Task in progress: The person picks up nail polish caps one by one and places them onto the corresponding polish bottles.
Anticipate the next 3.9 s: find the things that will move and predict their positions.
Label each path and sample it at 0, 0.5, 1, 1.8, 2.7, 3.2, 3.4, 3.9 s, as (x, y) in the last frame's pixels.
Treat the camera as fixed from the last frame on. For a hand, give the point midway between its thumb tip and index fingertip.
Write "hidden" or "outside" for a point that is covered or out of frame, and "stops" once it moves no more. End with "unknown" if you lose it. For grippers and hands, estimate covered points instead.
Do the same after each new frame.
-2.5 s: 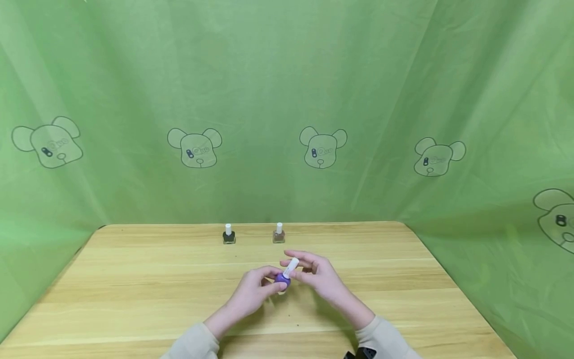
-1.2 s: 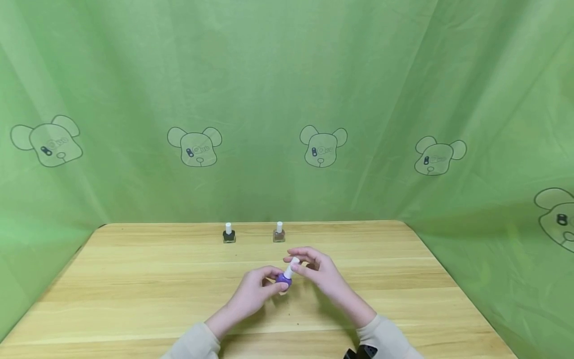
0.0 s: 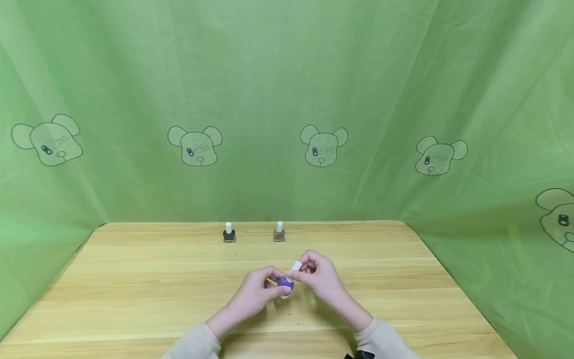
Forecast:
purple nail polish bottle: (285, 284) (285, 282) (292, 270) (318, 243) (326, 232) stops
white nail polish cap: (295, 268) (294, 267) (297, 258) (322, 232) (329, 222) stops
left hand: (303, 284) (304, 281) (310, 269) (335, 242) (342, 230) stops
right hand: (307, 271) (306, 265) (323, 249) (383, 220) (436, 223) (447, 230) stops

